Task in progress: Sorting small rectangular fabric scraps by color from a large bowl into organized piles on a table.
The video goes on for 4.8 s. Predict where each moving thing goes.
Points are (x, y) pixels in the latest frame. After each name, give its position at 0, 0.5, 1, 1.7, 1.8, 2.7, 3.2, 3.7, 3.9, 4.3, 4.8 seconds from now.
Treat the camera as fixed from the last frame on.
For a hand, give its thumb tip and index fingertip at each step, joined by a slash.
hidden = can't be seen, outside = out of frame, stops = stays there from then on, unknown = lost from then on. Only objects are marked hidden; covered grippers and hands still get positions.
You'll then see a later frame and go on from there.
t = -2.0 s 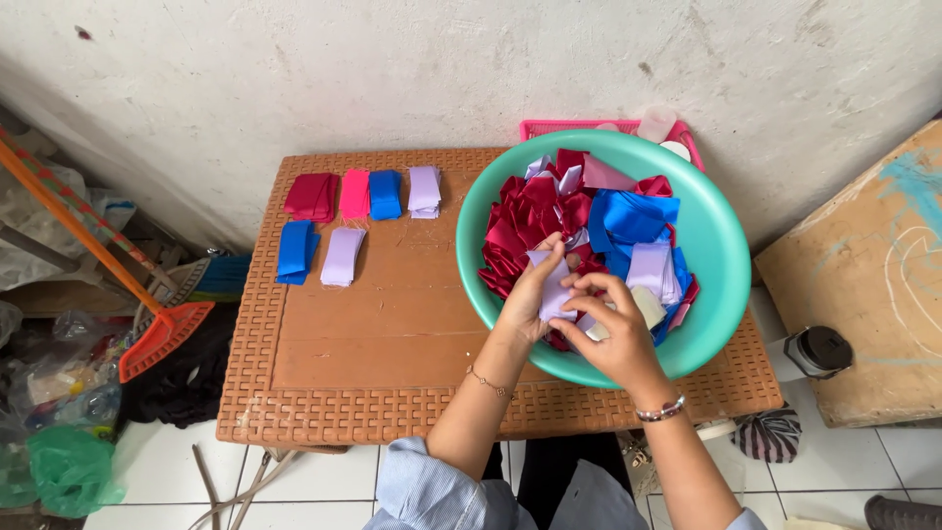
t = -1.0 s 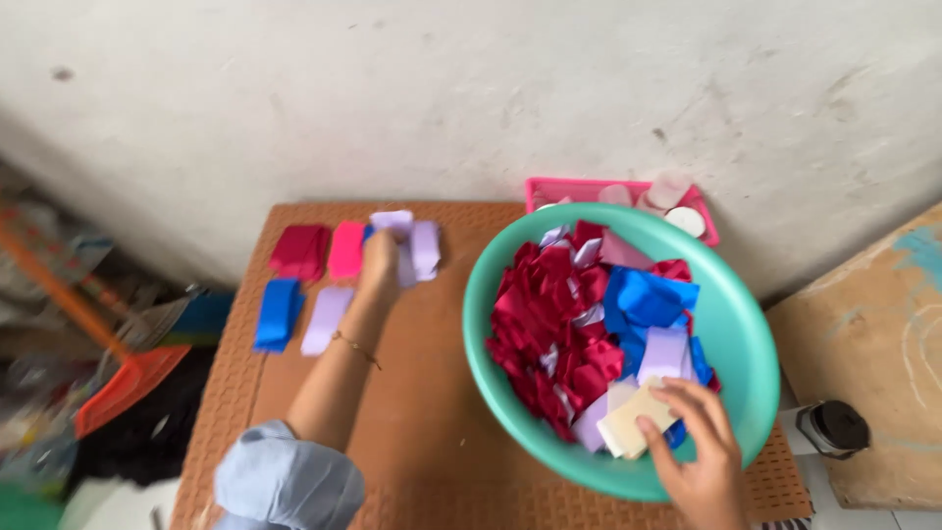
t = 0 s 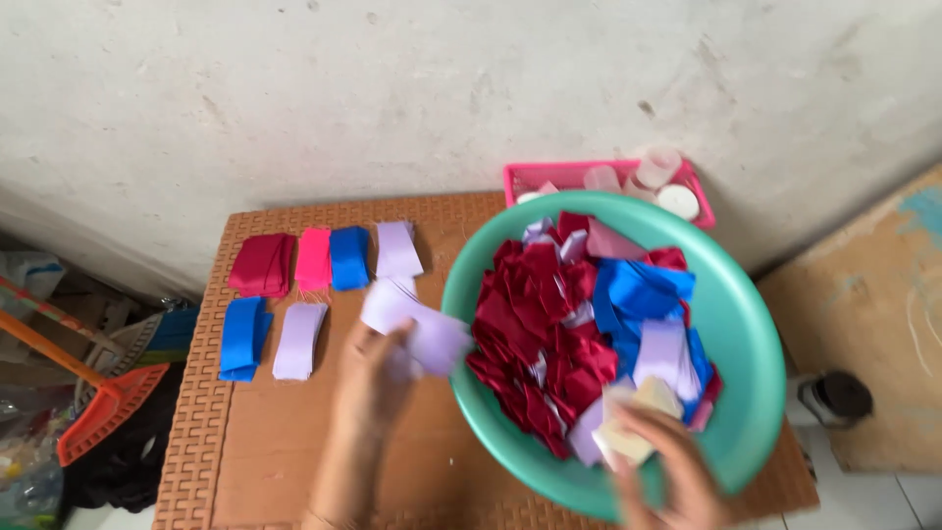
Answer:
small stack of lavender fabric strips: (417, 325) (532, 273) (538, 267) (546, 259) (548, 259) (527, 260) (513, 269) (520, 274) (535, 268) (392, 230) (392, 248)
left hand: (408, 324)/(403, 302) (534, 234)/(531, 229) (544, 232)/(526, 215) (589, 250)/(536, 211) (592, 250)/(535, 212) (552, 237)/(552, 245) (517, 246)/(511, 223) (521, 253)/(534, 240) (547, 276)/(517, 252) (390, 232)/(372, 217) (374, 248)/(371, 234)
right hand: (619, 456)/(620, 416) (536, 294)/(552, 258) (563, 266)/(551, 259) (571, 258)/(561, 245) (565, 256)/(555, 241) (565, 277)/(555, 263) (558, 284)/(545, 268) (540, 299)/(533, 280) (547, 289)/(542, 271) (573, 298)/(562, 278) (667, 365)/(645, 350)

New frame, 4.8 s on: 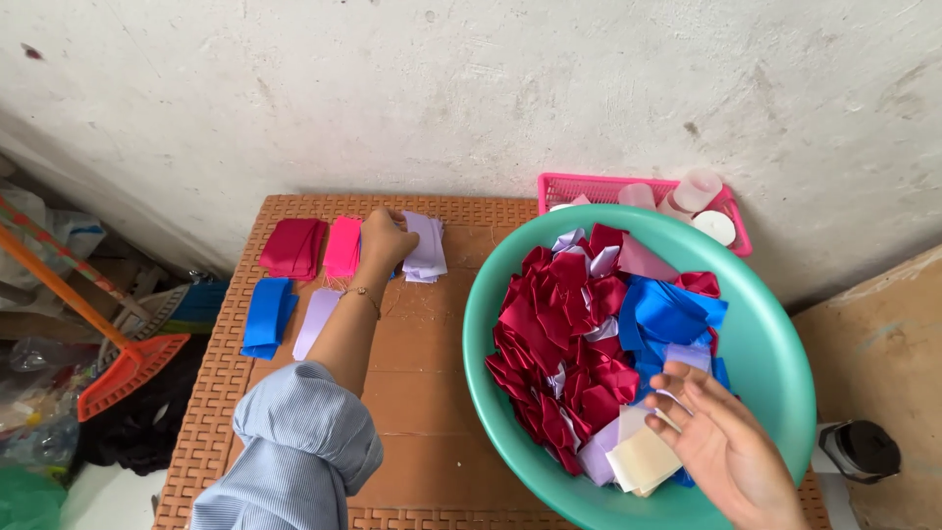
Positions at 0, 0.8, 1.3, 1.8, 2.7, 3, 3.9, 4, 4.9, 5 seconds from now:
stack of cream fabric strips: (646, 456) (646, 456) (646, 456) (646, 456) (646, 456) (646, 456) (669, 439) (672, 437) (653, 317) (643, 300)
left hand: (404, 238)/(403, 224) (450, 253)/(410, 221) (439, 254)/(413, 213) (455, 248)/(403, 195) (670, 342)/(657, 321) (653, 437)/(622, 434) (656, 466)/(626, 418) (660, 467)/(632, 416) (644, 334)/(627, 325) (643, 303)/(622, 292)
right hand: (691, 387)/(669, 369) (725, 417)/(698, 397) (745, 425)/(722, 403) (813, 394)/(794, 369) (677, 354)/(674, 342) (685, 338)/(695, 311) (684, 328)/(686, 315) (682, 329)/(684, 316) (716, 298)/(718, 297) (725, 307)/(720, 309)

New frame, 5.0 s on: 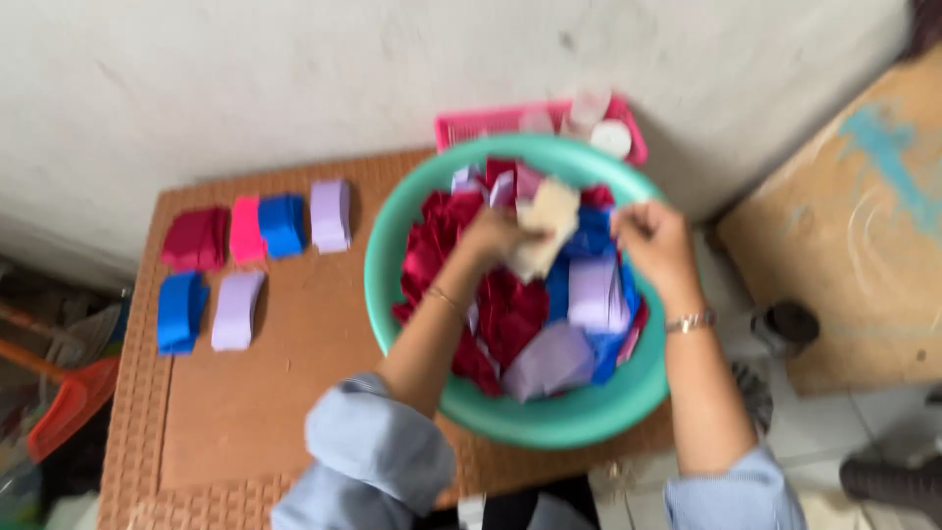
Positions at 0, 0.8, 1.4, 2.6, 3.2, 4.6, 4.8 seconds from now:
stack of cream fabric strips: (543, 228) (547, 253) (532, 274) stops
bunch of lavender fabric strips: (593, 293) (593, 293) (565, 237) (568, 222) (538, 210) (561, 236) (564, 236)
left hand: (543, 232)/(528, 225) (537, 273)/(531, 217) (558, 238)/(558, 236) (567, 240)/(554, 193) (534, 219)/(507, 179) (564, 235)/(559, 231) (566, 237)/(561, 246)
right hand: (620, 219)/(617, 222) (585, 287)/(587, 271) (562, 260)/(580, 200) (578, 245)/(608, 209) (570, 241)/(576, 234) (580, 246)/(585, 246) (569, 250)/(578, 247)

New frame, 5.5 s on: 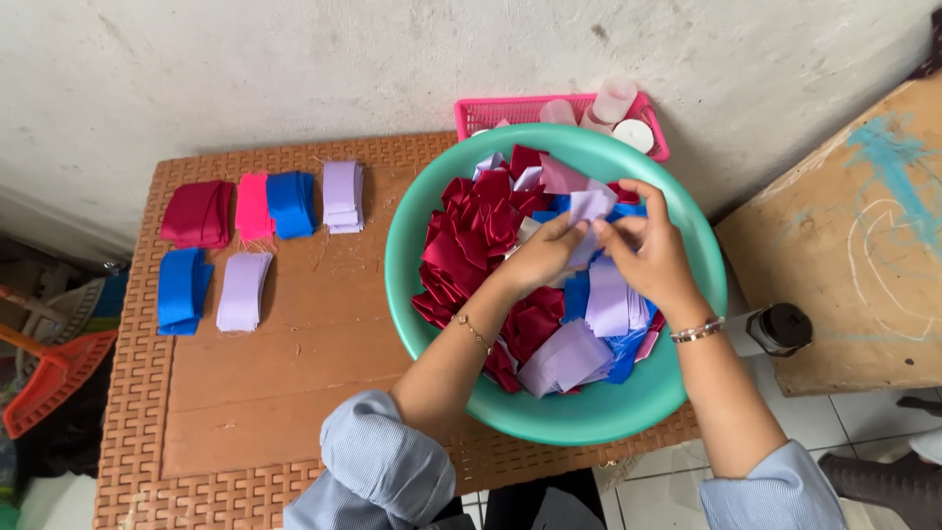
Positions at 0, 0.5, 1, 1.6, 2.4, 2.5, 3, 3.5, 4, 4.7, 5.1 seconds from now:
bunch of lavender fabric strips: (587, 218) (566, 224) (563, 231) (566, 227) (563, 221) (556, 219) (545, 218) (544, 224) (520, 218) (568, 232) (550, 222)
left hand: (587, 223)/(601, 216) (594, 234)/(595, 217) (588, 213)/(598, 229) (585, 176)/(605, 209) (571, 184)/(595, 181) (562, 181)/(565, 159) (534, 170)/(556, 169) (555, 179)/(556, 177) (531, 200)/(549, 194) (598, 205)/(588, 224) (572, 209)/(566, 215)
right hand: (596, 225)/(621, 184) (561, 268)/(570, 198) (552, 267)/(565, 218) (557, 258)/(567, 209) (580, 238)/(582, 239) (573, 245)/(574, 243) (550, 262)/(557, 248) (552, 268)/(559, 250) (594, 274)/(603, 256) (588, 267)/(603, 199) (593, 292)/(605, 267)

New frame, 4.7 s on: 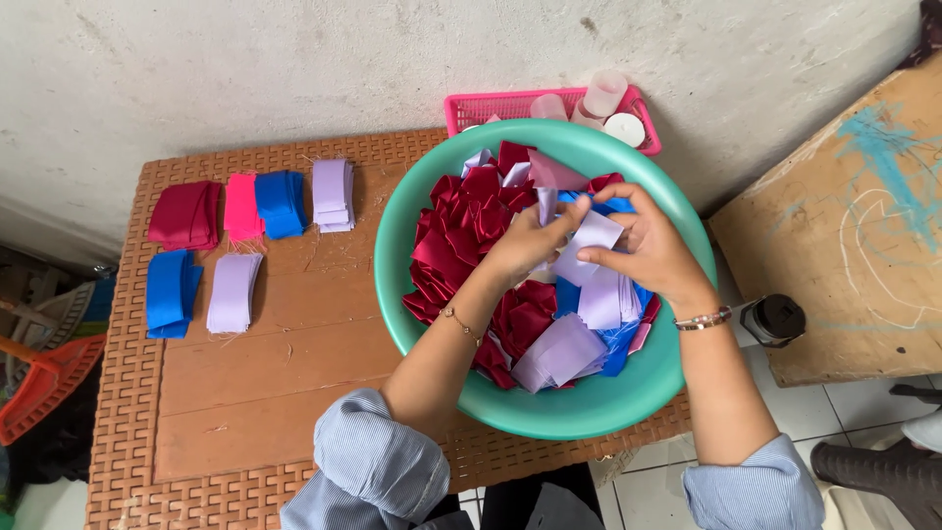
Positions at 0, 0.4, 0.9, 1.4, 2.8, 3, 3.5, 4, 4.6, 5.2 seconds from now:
bunch of lavender fabric strips: (559, 227) (541, 217) (530, 215) (576, 236) (563, 226) (547, 220) (533, 210) (565, 224) (527, 211) (566, 223)
left hand: (588, 199)/(579, 218) (563, 204)/(557, 210) (557, 201)/(555, 208) (616, 228)/(600, 222) (587, 226)/(570, 225) (590, 204)/(562, 206) (554, 216)/(558, 210) (616, 223)/(587, 213) (550, 182)/(550, 196) (591, 223)/(570, 214)
right hand: (579, 262)/(593, 193) (585, 287)/(597, 261) (589, 276)/(585, 235) (592, 238)/(612, 202) (592, 244)/(591, 205) (598, 280)/(604, 262) (588, 267)/(588, 239) (579, 250)/(596, 223) (591, 276)/(590, 262) (586, 249)/(608, 196)

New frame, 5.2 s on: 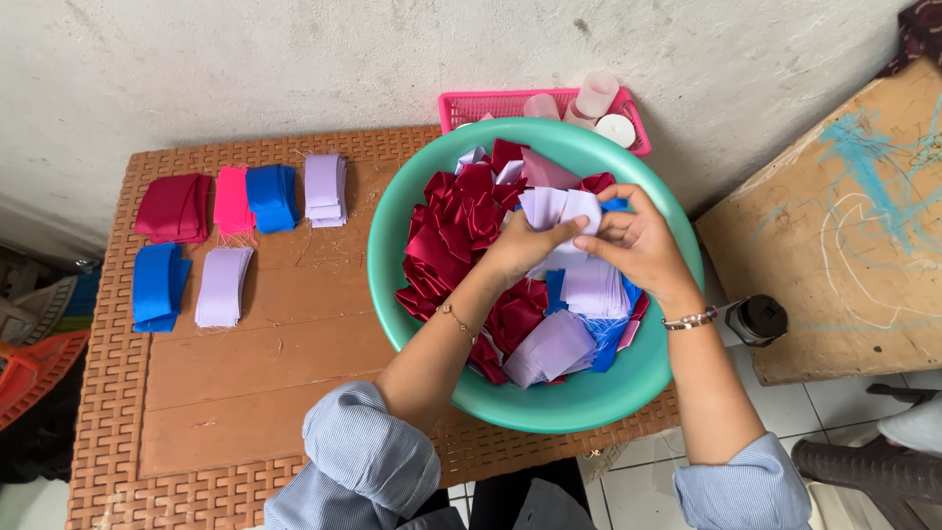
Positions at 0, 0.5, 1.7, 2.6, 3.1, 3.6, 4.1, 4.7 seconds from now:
bunch of lavender fabric strips: (559, 221) (540, 218) (502, 241) (503, 219) (537, 214) (511, 227) (514, 226) (520, 230)
left hand: (585, 222)/(564, 212) (564, 194)/(551, 199) (507, 215)/(530, 203) (520, 203)/(531, 205) (580, 204)/(562, 204) (519, 205)/(538, 196) (525, 179)/(552, 196) (517, 198)/(543, 202)
right hand: (579, 246)/(601, 195) (584, 272)/(585, 256) (586, 279)/(589, 254) (593, 222)/(598, 217) (562, 232)/(567, 221) (586, 277)/(581, 261) (574, 235)/(589, 220) (582, 275)/(581, 259)

